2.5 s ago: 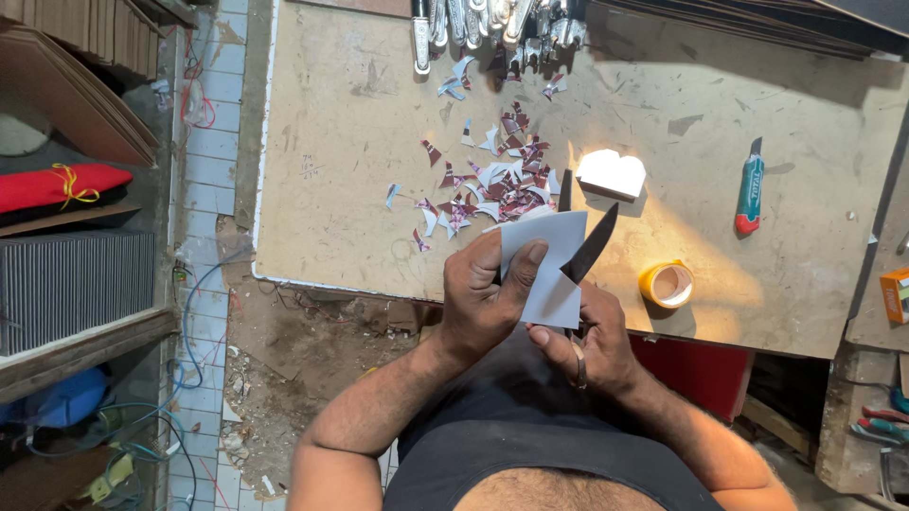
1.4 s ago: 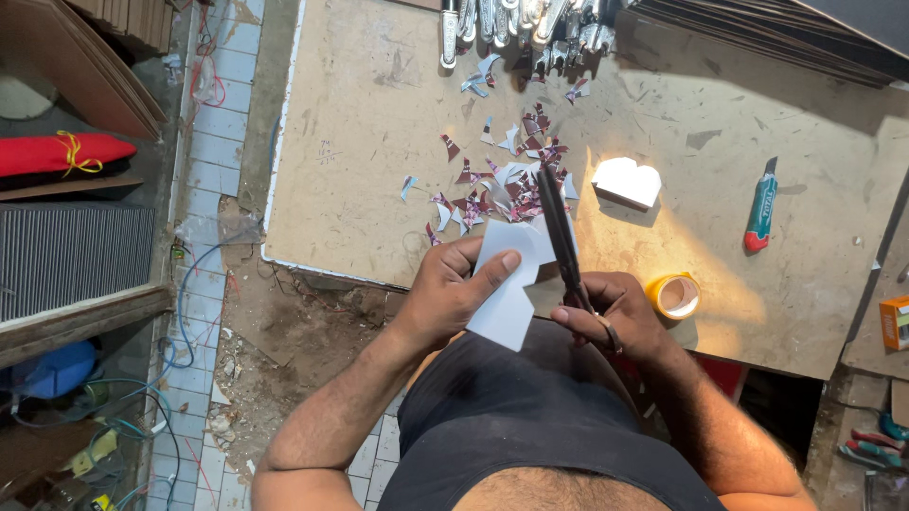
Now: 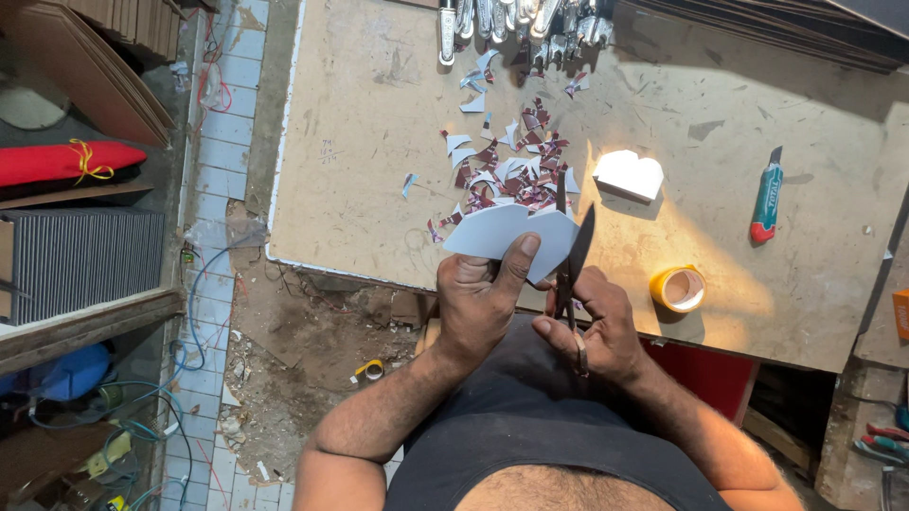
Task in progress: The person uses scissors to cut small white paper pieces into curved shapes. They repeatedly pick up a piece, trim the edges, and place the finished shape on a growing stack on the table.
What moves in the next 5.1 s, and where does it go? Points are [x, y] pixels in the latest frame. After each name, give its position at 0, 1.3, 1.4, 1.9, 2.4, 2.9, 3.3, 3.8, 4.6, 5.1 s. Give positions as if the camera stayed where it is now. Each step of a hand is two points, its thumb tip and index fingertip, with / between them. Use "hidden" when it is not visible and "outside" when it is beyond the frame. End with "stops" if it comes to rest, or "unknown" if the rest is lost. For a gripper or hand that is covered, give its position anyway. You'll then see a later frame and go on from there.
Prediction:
large metal scissors: [567, 288] [607, 255] [605, 264] [591, 209] [591, 209] [591, 209] [591, 209] [591, 209] [615, 257] [620, 265]
white paper piece: [511, 237] [497, 215] [501, 215] [598, 182] [618, 169] stops
white paper piece: hidden hidden hidden hidden [525, 230] [522, 231] [532, 229] [535, 235] [496, 209] [532, 240]
left hand: [531, 246]/[538, 239] [513, 223]/[518, 231] [517, 220]/[524, 227] [610, 207]/[605, 208] [506, 243]/[482, 225] [507, 241]/[485, 220] [514, 241]/[518, 223] [520, 245]/[529, 229] [496, 196]/[502, 194] [529, 215]/[543, 214]
right hand: [540, 327]/[546, 292] [587, 283]/[622, 291] [594, 295]/[618, 299] [622, 205]/[629, 186] [563, 239]/[577, 216] [547, 244]/[556, 225] [552, 241]/[559, 226] [548, 243]/[550, 233] [615, 292]/[625, 286] [584, 318]/[594, 312]

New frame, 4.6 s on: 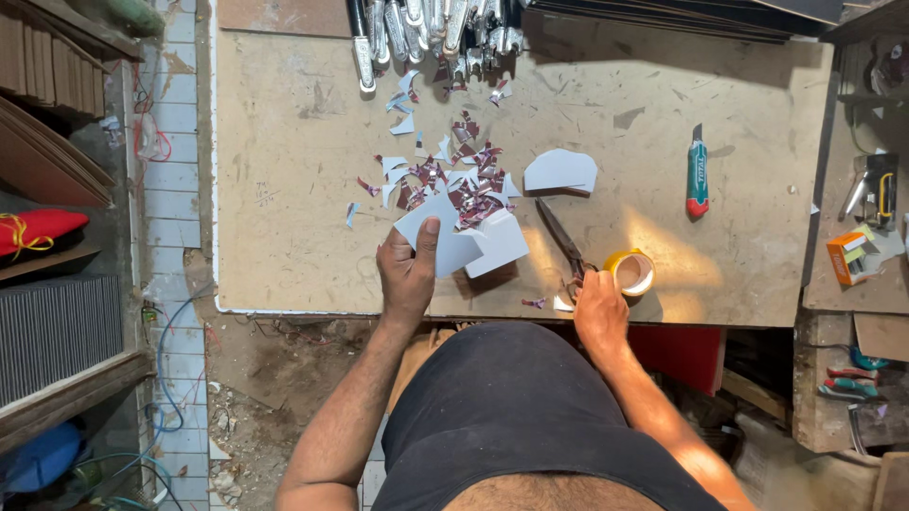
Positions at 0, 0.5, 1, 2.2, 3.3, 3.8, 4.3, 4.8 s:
large metal scissors: [571, 255] [567, 271] [514, 291] [528, 262] [509, 303] [517, 298] [516, 294] [558, 263]
white paper piece: [438, 236] [472, 266] [482, 288] [461, 288] [446, 259] [445, 261] [459, 265] [417, 243]
left hand: [431, 226]/[440, 220] [459, 247]/[476, 241] [473, 269]/[478, 279] [443, 277]/[457, 262] [447, 269]/[461, 255] [448, 268]/[460, 254] [465, 281]/[445, 323] [435, 241]/[447, 245]
right hand: [577, 290]/[586, 282] [541, 329]/[552, 320] [493, 359]/[491, 324] [500, 323]/[503, 314] [493, 366]/[485, 312] [502, 349]/[521, 337] [518, 348]/[517, 321] [551, 295]/[580, 298]

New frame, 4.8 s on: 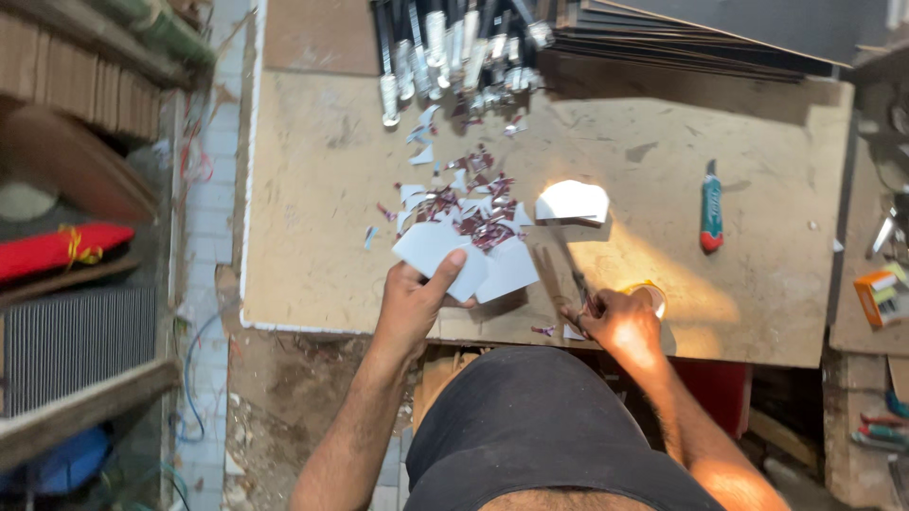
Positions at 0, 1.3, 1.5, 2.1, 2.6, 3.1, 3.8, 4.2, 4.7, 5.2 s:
large metal scissors: [578, 281] [551, 239] [551, 239] [551, 239] [551, 239] [587, 282] [554, 312] [536, 305] [536, 322] [538, 298]
white paper piece: [440, 257] [572, 194] stops
white paper piece: hidden [495, 261] [496, 263] [503, 264] [514, 246] [444, 248] [497, 301] [498, 309] [479, 324] [465, 291]
left hand: [459, 254]/[469, 258] [479, 277]/[458, 255] [480, 275]/[458, 254] [490, 279]/[494, 259] [511, 249]/[511, 239] [439, 241]/[449, 243] [494, 284]/[509, 274] [498, 293]/[508, 293] [493, 304]/[498, 307] [467, 267]/[479, 265]
right hand: [571, 313]/[599, 316] [515, 277]/[527, 244] [516, 278]/[526, 250] [520, 278]/[513, 262] [529, 271]/[533, 254] [588, 316]/[601, 300] [558, 386]/[539, 349] [510, 383]/[508, 349] [527, 370]/[545, 360] [527, 336]/[536, 334]

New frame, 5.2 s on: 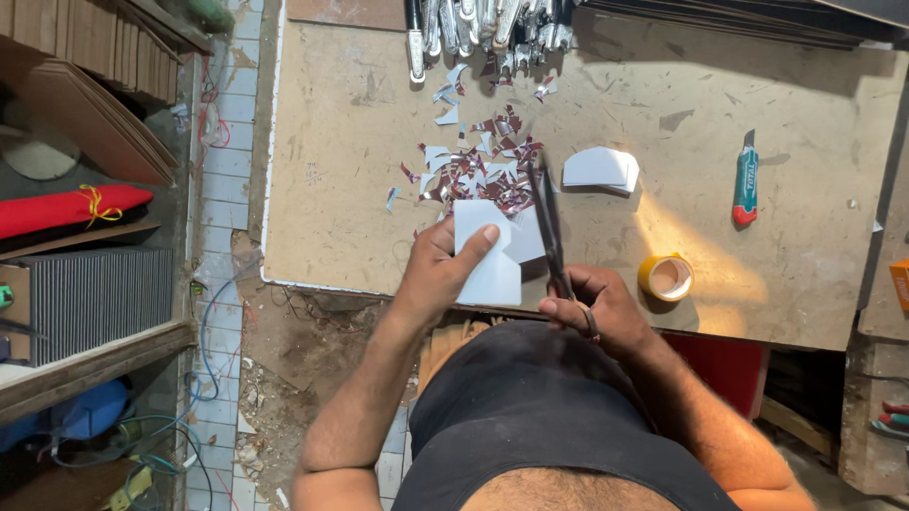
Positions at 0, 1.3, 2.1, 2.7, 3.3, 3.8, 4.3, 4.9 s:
large metal scissors: [558, 270] [550, 281] [547, 271] [612, 272] [603, 264] [603, 264] hidden hidden
white paper piece: [486, 254] [482, 235] [483, 233] [468, 204] [591, 164] [588, 161] [613, 172] [613, 172]
left hand: [490, 230]/[501, 230] [505, 240]/[512, 230] [498, 246]/[504, 247] [482, 211]/[490, 213] [544, 220]/[526, 190] [506, 248]/[478, 231] [497, 246]/[473, 231] [498, 245]/[467, 218]
right hand: [545, 306]/[554, 305] [525, 331]/[545, 323] [543, 320]/[563, 315] [602, 309]/[622, 311] [616, 166]/[619, 147] [601, 179]/[595, 159] [539, 244]/[547, 214] [525, 256]/[535, 222]

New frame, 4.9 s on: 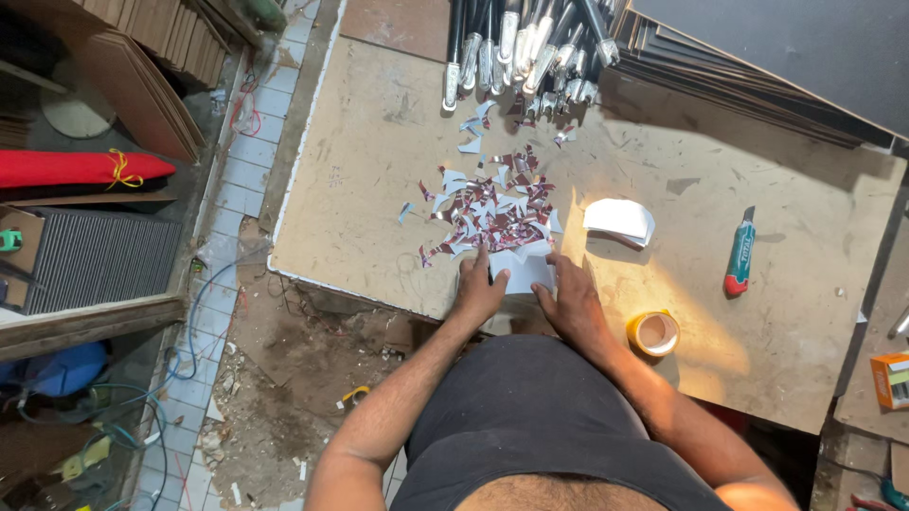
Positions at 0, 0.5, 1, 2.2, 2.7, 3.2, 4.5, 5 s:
large metal scissors: hidden hidden hidden hidden hidden [600, 332] [553, 315] [557, 308]
white paper piece: [520, 270] [524, 270] [524, 271] [534, 269] [552, 234] [506, 250] [516, 310] [505, 308]
left hand: [506, 274]/[479, 244] [510, 278]/[484, 247] [509, 278]/[483, 249] [519, 277]/[530, 262] [553, 231]/[559, 230] [507, 238]/[513, 229] [510, 288]/[519, 281] [505, 286]/[517, 290]
right hand: [533, 286]/[548, 256] [536, 283]/[547, 261] [536, 281]/[545, 263] [543, 274]/[542, 267] [570, 278]/[583, 259] [594, 366]/[612, 358] [533, 369]/[529, 357] [549, 348]/[566, 349]

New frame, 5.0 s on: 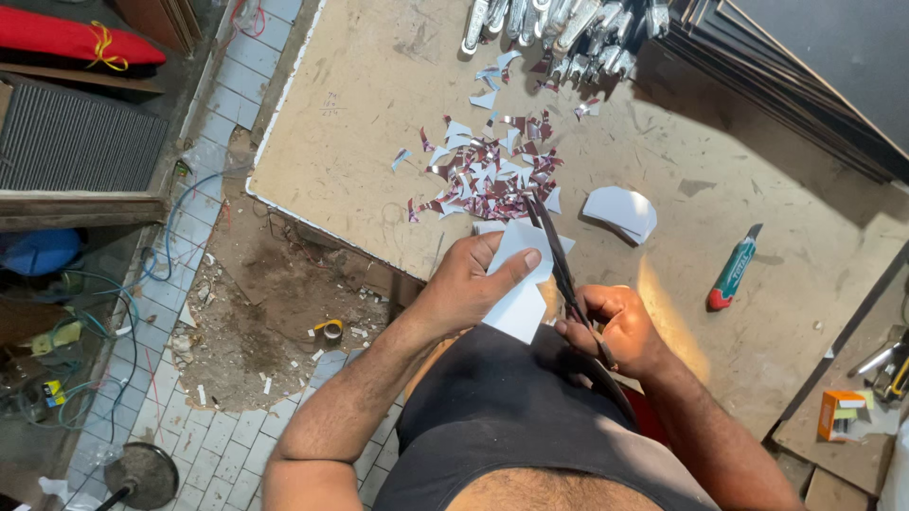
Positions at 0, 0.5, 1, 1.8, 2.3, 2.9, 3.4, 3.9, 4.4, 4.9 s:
large metal scissors: [567, 287] [573, 259] [605, 234] [597, 240] [552, 211] [543, 186] [538, 187] [541, 179] [532, 134] [532, 134]
white paper piece: [518, 280] [524, 257] [541, 261] [506, 186] [502, 148] [489, 121] [490, 129] [490, 136] [506, 158] [645, 186]
left hand: [531, 259]/[541, 264] [531, 235]/[538, 235] [550, 271]/[559, 262] [519, 186]/[529, 194] [521, 145]/[532, 153] [505, 118]/[513, 122] [502, 130]/[509, 146] [502, 136]/[509, 149] [519, 154]/[523, 155] [518, 243]/[501, 226]
right hand: [557, 327]/[573, 331] [562, 299]/[565, 298] [572, 283]/[577, 277] [573, 290]/[580, 274] [522, 250]/[537, 239] [531, 231]/[542, 238] [536, 232]/[555, 241] [533, 213]/[551, 217] [555, 168]/[551, 160] [658, 213]/[673, 199]

